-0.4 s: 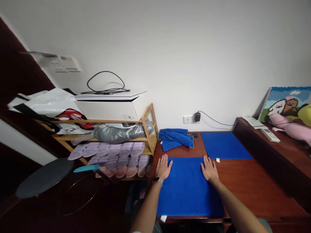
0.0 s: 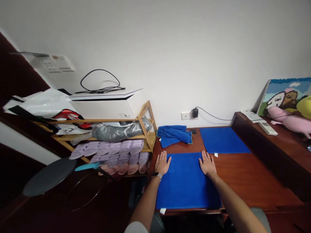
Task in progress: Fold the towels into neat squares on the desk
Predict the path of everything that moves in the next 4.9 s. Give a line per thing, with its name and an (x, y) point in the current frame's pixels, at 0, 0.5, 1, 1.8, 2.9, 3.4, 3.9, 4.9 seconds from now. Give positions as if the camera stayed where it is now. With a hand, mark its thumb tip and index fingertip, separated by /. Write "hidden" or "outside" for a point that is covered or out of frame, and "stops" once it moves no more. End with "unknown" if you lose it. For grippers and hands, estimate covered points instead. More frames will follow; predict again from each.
left hand: (170, 158)/(166, 150) (205, 158)/(201, 151) (174, 157)/(170, 151) (172, 157)/(168, 150) (170, 169)/(164, 160) (169, 168)/(164, 160) (201, 175)/(198, 163) (172, 179)/(166, 168)
right hand: (200, 158)/(202, 152) (201, 161)/(200, 153) (200, 159)/(202, 152) (201, 167)/(203, 159) (202, 171)/(205, 162) (203, 176)/(205, 167) (204, 177)/(205, 167) (203, 187)/(207, 175)

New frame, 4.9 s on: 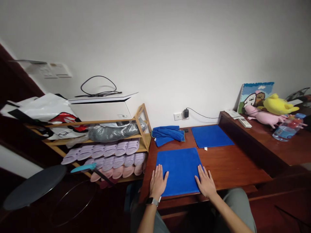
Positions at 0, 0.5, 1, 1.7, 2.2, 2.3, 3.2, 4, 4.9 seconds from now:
left hand: (167, 173)/(162, 164) (200, 179)/(197, 167) (167, 185)/(162, 174) (201, 185)/(199, 171) (167, 187)/(161, 175) (167, 187)/(160, 176) (199, 182)/(197, 168) (170, 183)/(164, 172) (193, 173)/(190, 162)
right hand: (196, 176)/(198, 166) (197, 178)/(197, 168) (197, 177)/(200, 167) (200, 183)/(199, 173) (200, 181)/(201, 171) (200, 181)/(201, 171) (199, 184)/(199, 173) (197, 176)/(199, 166) (196, 174)/(198, 164)

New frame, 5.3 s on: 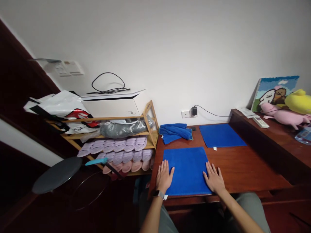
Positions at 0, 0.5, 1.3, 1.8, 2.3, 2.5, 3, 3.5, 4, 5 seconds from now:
left hand: (172, 168)/(167, 160) (172, 168)/(168, 160) (177, 162)/(172, 154) (170, 161)/(169, 156) (171, 162)/(170, 155) (180, 162)/(178, 154) (190, 157)/(187, 151) (171, 156)/(168, 150) (190, 152)/(187, 146) (171, 154)/(168, 147)
right hand: (204, 172)/(206, 163) (201, 165)/(204, 157) (201, 165)/(204, 157) (202, 165)/(204, 157) (198, 157)/(201, 150) (198, 157)/(201, 151) (199, 158)/(201, 151) (198, 153)/(200, 147) (198, 153)/(200, 147) (201, 162)/(203, 155)

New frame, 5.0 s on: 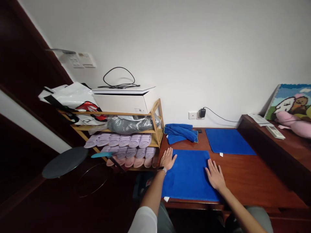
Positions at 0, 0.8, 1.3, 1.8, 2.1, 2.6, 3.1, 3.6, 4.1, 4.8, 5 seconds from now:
blue towel: (190, 174) (190, 174) (190, 174) (190, 174) (190, 174) (191, 178) (224, 201) (238, 140) (228, 136) (230, 140) (230, 140)
left hand: (176, 154)/(173, 147) (177, 165)/(173, 156) (193, 177)/(192, 164) (186, 180)/(183, 168) (164, 181)/(162, 171) (163, 200)/(168, 196) (183, 184)/(179, 180) (217, 125)/(213, 125) (214, 141)/(215, 142) (182, 161)/(184, 158) (171, 160)/(174, 156)
right hand: (206, 166)/(208, 158) (206, 170)/(208, 162) (209, 179)/(210, 169) (209, 181)/(211, 170) (211, 181)/(210, 171) (224, 205)/(215, 199) (283, 196)/(273, 187) (273, 124)/(269, 123) (257, 141)/(251, 139) (239, 171)/(234, 165) (215, 171)/(209, 169)

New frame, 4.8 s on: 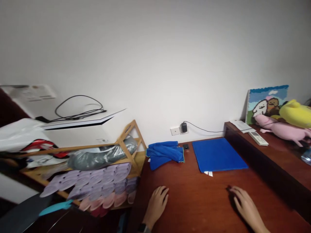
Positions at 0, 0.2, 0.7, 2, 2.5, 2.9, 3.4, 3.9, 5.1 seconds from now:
blue towel: (168, 152) (168, 152) (166, 153) (186, 212) (160, 222) (177, 207) (198, 219) outside (193, 188)
left hand: (166, 194)/(170, 189) (154, 195)/(158, 189) (153, 197)/(158, 190) (172, 184)/(178, 174) (127, 161)/(132, 157) (152, 149)/(155, 151) outside outside (115, 221)/(122, 212)
right hand: (234, 197)/(227, 189) (205, 204)/(198, 202) (175, 162)/(175, 162) (182, 147)/(166, 114) (228, 147)/(225, 123) (244, 147)/(235, 124) (260, 190)/(255, 188) (305, 205)/(303, 206) (293, 194)/(286, 188)

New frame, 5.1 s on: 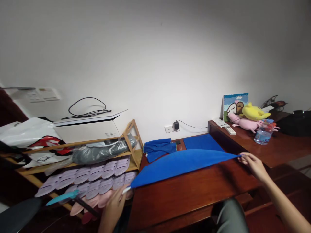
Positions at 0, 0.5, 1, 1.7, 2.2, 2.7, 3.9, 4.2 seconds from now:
blue towel: (184, 162) (186, 186) (187, 190) stops
right hand: (241, 155)/(240, 155) (240, 186)/(239, 185) (234, 186)/(233, 184) (193, 177)/(192, 170) (189, 170)/(188, 163) (218, 164)/(219, 159) (219, 163)/(220, 158) (209, 161)/(209, 156)

